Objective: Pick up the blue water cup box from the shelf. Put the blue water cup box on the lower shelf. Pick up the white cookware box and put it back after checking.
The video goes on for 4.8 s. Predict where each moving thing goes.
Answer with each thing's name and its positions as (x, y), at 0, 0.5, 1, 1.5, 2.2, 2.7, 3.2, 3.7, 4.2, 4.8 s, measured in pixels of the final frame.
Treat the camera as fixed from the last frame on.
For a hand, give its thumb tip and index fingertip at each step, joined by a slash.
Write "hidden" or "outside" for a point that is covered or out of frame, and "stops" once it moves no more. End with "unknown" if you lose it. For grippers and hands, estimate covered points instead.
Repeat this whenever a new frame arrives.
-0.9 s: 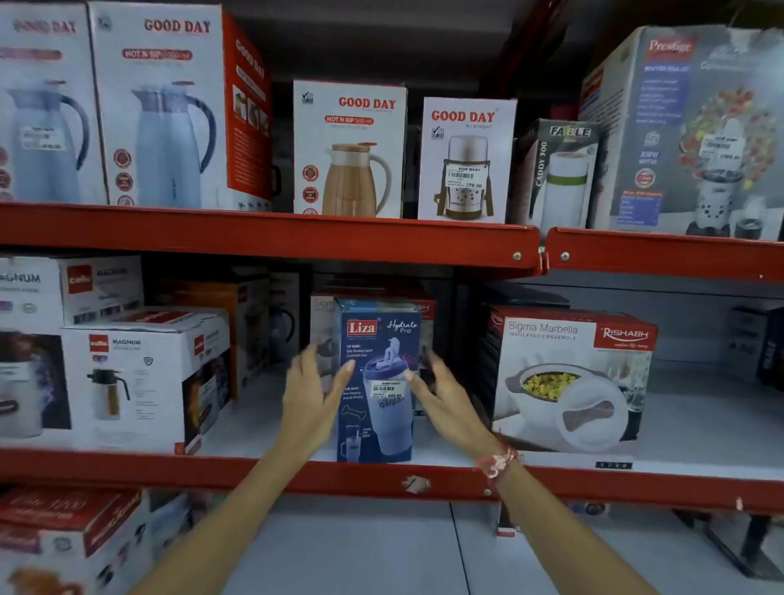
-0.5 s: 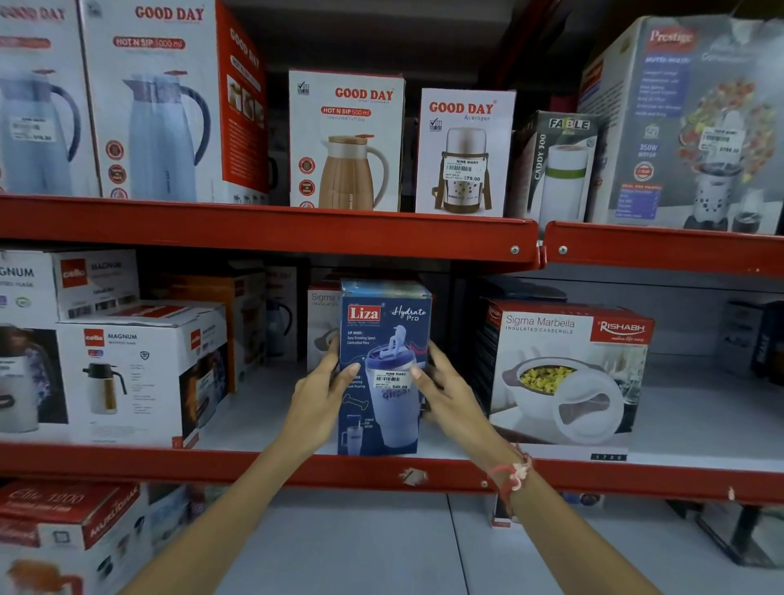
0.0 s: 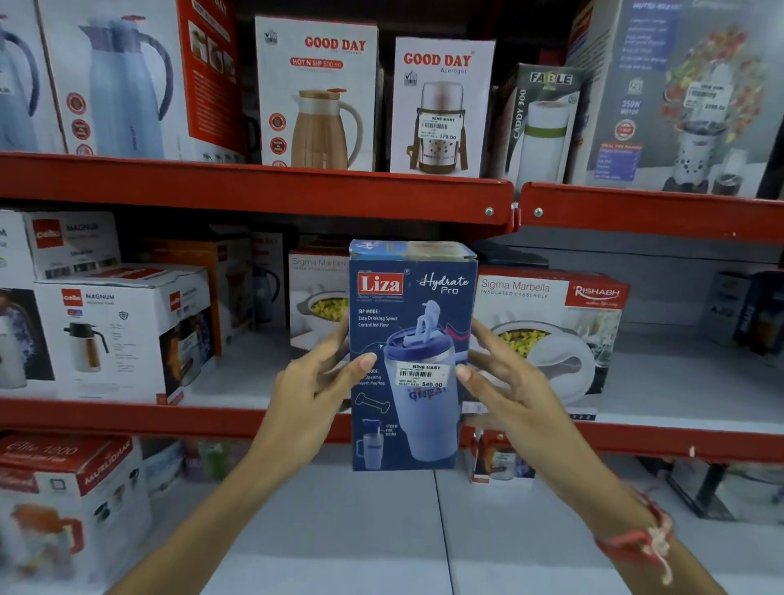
blue Liza water cup box: (409, 358) (457, 520) (445, 562) (439, 550) stops
white Rishabh casserole box: (541, 343) (541, 343) (541, 343) (541, 343) (541, 343) (535, 334) (496, 353) (438, 352) (372, 336) (341, 337)
left hand: (367, 362)/(363, 311) (416, 530)/(412, 474) (417, 593)/(399, 547) outside/(383, 540) (479, 339)/(443, 315) (475, 325)/(458, 303) (393, 353)/(409, 332) (325, 354)/(343, 325) (296, 328)/(302, 313) (271, 333)/(280, 324)
right hand: (460, 366)/(469, 312) (511, 544)/(510, 484) (476, 588)/(482, 536) (494, 572)/(486, 523) (617, 338)/(640, 323) (600, 326)/(593, 317) (612, 350)/(589, 311) (555, 359)/(538, 316) (444, 345)/(449, 312) (403, 345)/(416, 318)

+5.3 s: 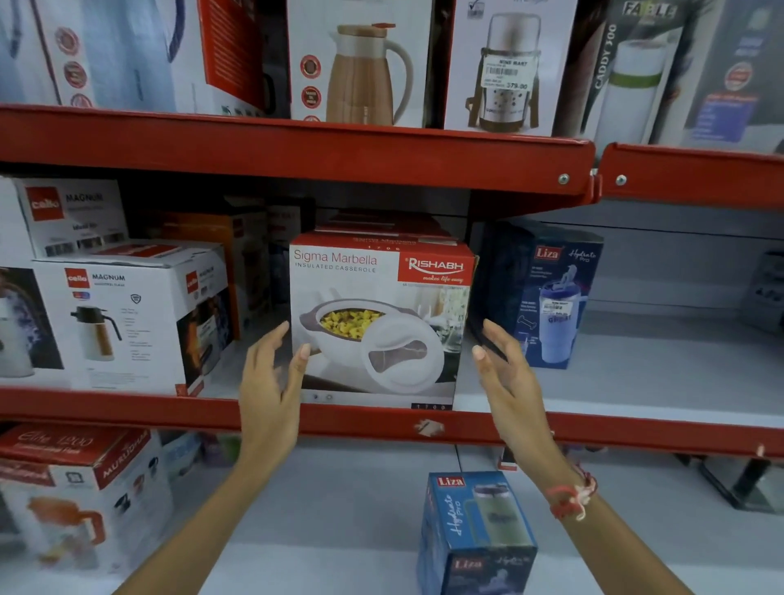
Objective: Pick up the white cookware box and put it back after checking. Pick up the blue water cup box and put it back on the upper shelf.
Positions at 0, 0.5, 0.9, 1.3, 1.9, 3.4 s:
blue Liza water cup box: (475, 546) (475, 546) (496, 571) (567, 543) (636, 368) (598, 334)
left hand: (307, 350)/(290, 324) (440, 554)/(408, 508) outside/(448, 539) (516, 566)/(495, 484) (572, 363)/(564, 290) (574, 328)/(571, 293)
right hand: (475, 351)/(484, 320) (522, 535)/(528, 500) (536, 581)/(526, 537) (650, 540)/(629, 486) (751, 356)/(753, 290) (646, 328)/(649, 299)

